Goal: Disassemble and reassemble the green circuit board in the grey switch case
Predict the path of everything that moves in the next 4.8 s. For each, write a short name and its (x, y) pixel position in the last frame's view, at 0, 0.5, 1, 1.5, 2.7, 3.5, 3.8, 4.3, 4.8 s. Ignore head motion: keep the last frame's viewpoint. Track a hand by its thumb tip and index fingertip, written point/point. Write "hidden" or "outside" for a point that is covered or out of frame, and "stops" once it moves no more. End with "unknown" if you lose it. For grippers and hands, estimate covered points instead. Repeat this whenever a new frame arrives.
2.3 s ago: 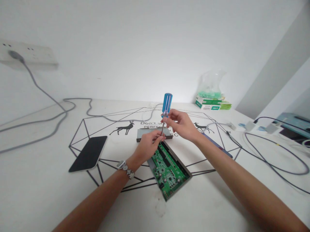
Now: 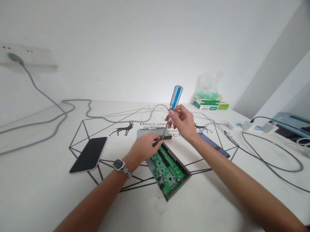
blue-handled screwdriver: (171, 111) (189, 134) (185, 135) (179, 137) (177, 138) (180, 136) stops
grey switch case with green circuit board: (167, 169) (174, 183) (157, 176) (161, 168) stops
left hand: (162, 142)/(160, 142) (185, 178)/(176, 160) (159, 153)/(155, 146) (147, 148)/(147, 146) (140, 145)/(140, 147) (146, 145)/(144, 148) (149, 147)/(145, 151) stops
right hand: (169, 111)/(173, 114) (191, 126)/(191, 131) (188, 128)/(187, 133) (181, 133)/(179, 137) (180, 135)/(178, 138) (183, 132)/(182, 137) stops

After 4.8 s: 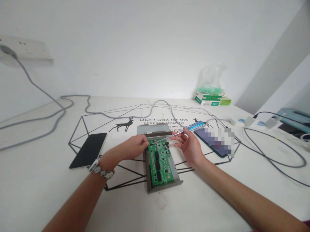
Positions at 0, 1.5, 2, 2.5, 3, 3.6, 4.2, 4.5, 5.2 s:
left hand: (150, 143)/(147, 147) (152, 143)/(146, 148) (151, 142)/(146, 148) (151, 143)/(146, 148) (151, 144)/(147, 148) (148, 146)/(147, 146) (148, 146)/(148, 145) (146, 147)/(146, 146) (146, 148)/(145, 147)
right hand: (184, 128)/(181, 132) (184, 129)/(182, 133) (184, 130)/(181, 133) (184, 130)/(181, 133) (185, 130)/(179, 133) (185, 130)/(181, 133) (176, 132)/(178, 135) (180, 131)/(182, 134) (179, 131)/(181, 135)

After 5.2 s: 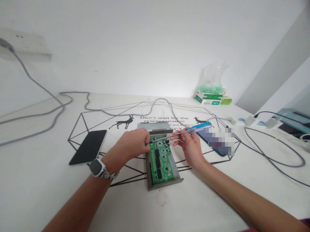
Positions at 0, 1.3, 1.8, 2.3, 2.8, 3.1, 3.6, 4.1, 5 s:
blue-handled screwdriver: (185, 131) (188, 130) (180, 117) (151, 101) (152, 111) stops
left hand: (146, 145)/(146, 144) (149, 146)/(150, 146) (148, 144)/(148, 143) (150, 137)/(148, 137) (152, 136)/(149, 137) (151, 136)/(149, 137) (150, 136)/(148, 137) (150, 137)/(148, 137) (153, 132)/(149, 133)
right hand: (180, 130)/(182, 133) (176, 130)/(171, 132) (164, 123)/(160, 129) (142, 114)/(147, 124) (145, 122)/(152, 131) (145, 121)/(150, 129) (144, 121)/(148, 130) (150, 120)/(146, 120) (148, 123)/(153, 123)

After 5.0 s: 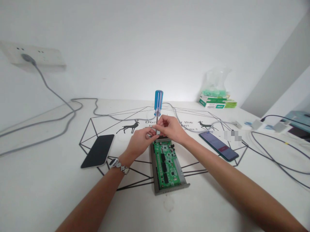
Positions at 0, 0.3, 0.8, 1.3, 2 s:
right hand: (154, 127)/(158, 127) (155, 127)/(151, 124) (155, 127)/(158, 127) (153, 127)/(150, 125) (152, 126)/(158, 126)

